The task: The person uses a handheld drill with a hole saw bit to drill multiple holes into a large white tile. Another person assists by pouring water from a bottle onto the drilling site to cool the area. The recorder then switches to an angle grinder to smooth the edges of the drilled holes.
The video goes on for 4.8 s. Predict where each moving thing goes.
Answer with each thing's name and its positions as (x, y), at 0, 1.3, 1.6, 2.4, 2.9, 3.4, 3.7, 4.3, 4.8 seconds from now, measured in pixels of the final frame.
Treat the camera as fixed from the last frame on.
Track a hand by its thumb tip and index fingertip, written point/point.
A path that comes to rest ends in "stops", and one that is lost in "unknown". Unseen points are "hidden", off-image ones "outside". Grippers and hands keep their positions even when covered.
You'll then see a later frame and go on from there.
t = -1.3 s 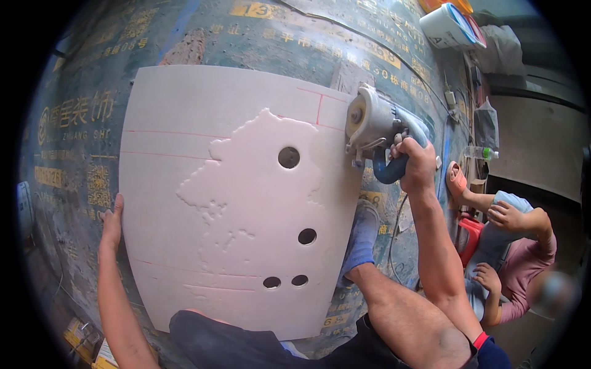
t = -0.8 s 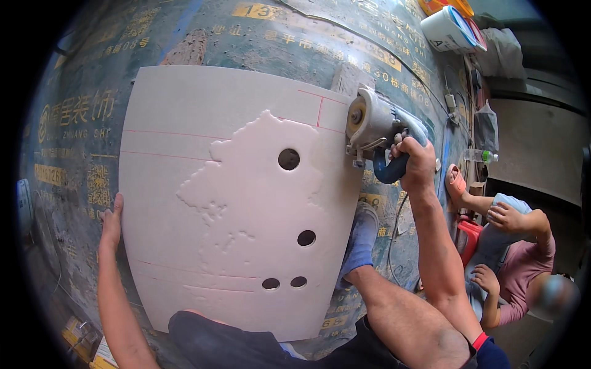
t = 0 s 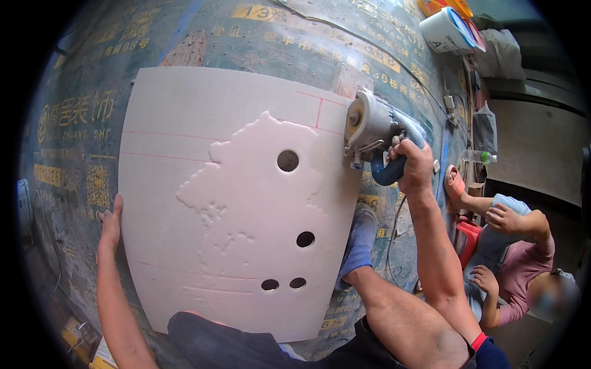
grey handheld tile saw with blue handle: (379, 134) (359, 122) (357, 123) (355, 122) (354, 121) (354, 121) (354, 122) (352, 124) (404, 125)
right hand: (400, 142)/(396, 137) (385, 135)/(386, 130) (381, 135)/(382, 129) (380, 134)/(378, 128) (379, 132)/(380, 128) (378, 133)/(379, 127) (377, 132)/(379, 125) (374, 135)/(375, 124) (438, 139)/(433, 128)

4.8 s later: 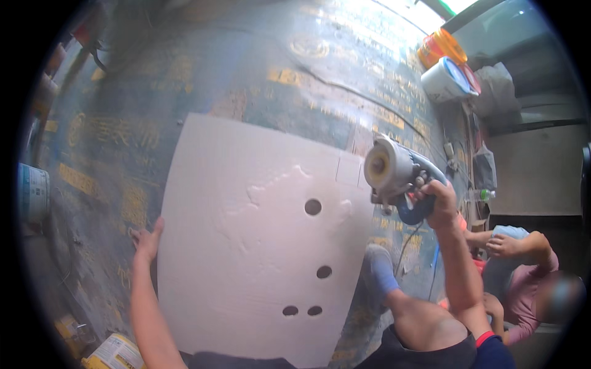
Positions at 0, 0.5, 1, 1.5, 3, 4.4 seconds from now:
grey handheld tile saw with blue handle: (399, 176) (374, 143) (372, 149) (385, 149) (364, 136) (358, 136)
left hand: (160, 221)/(138, 230) (168, 249)/(147, 254) (230, 354)/(225, 360) (228, 365)/(230, 360) (243, 368)/(237, 362) unknown
right hand: (426, 185)/(422, 176) (410, 139)/(399, 139) (392, 128)/(390, 135) (407, 134)/(407, 141) (382, 131)/(381, 134) (376, 130)/(374, 130)

